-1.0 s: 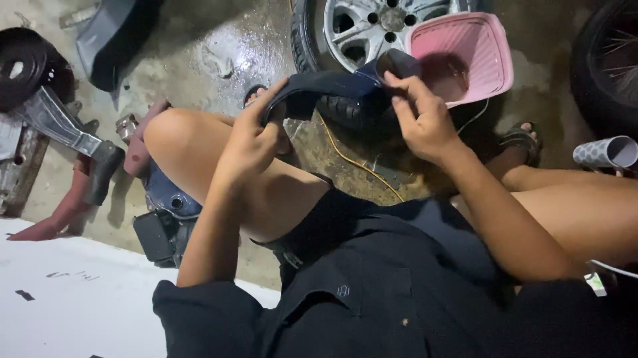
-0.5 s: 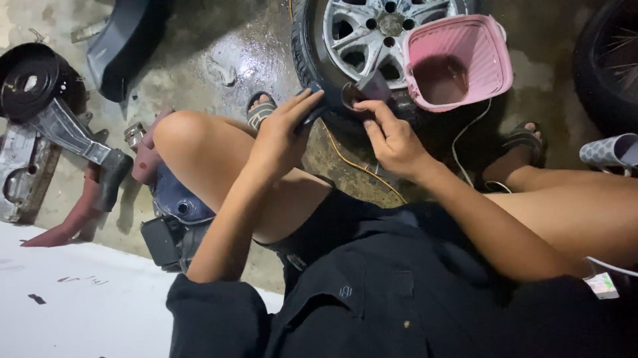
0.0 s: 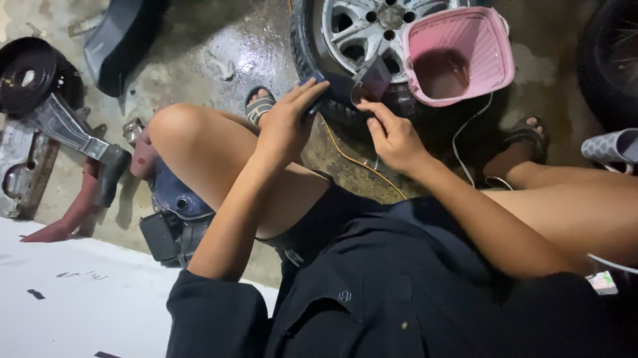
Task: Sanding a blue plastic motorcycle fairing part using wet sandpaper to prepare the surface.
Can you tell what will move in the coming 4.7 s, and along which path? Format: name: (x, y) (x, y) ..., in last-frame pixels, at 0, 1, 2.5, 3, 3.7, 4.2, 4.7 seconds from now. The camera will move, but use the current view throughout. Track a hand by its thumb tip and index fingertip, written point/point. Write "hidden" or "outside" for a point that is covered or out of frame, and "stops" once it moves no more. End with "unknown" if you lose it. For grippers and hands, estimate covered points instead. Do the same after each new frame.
dark blue plastic fairing part: (337, 92) (340, 105) (339, 108) (349, 107) (351, 100) (343, 104) (342, 102)
small piece of wet sandpaper: (359, 94) (355, 99) (365, 94) (373, 92) (362, 92) (352, 97) (359, 93)
left hand: (311, 114)/(328, 83) (338, 125)/(318, 96) (334, 125)/(311, 99) (351, 121)/(322, 92) (349, 118)/(324, 88) stops
right hand: (371, 122)/(357, 107) (364, 167)/(355, 109) (369, 158)/(365, 101) (380, 156)/(373, 99) (373, 151)/(362, 99) (356, 159)/(353, 104) (361, 159)/(360, 101)

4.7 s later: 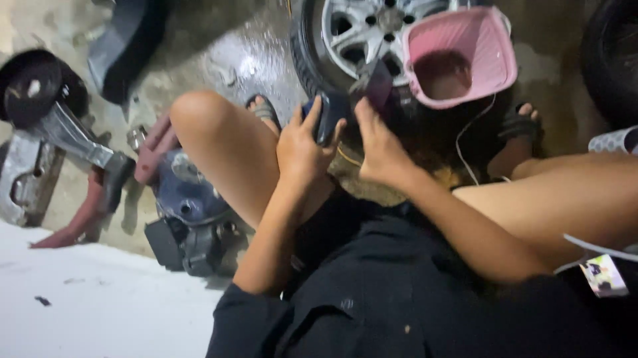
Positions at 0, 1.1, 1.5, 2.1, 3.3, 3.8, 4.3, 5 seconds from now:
right hand: (362, 163)/(360, 105) (370, 158)/(362, 100) (364, 156)/(354, 104) (366, 162)/(359, 99) (371, 163)/(364, 96) (376, 154)/(359, 95) (371, 150)/(353, 99) (363, 166)/(349, 104)

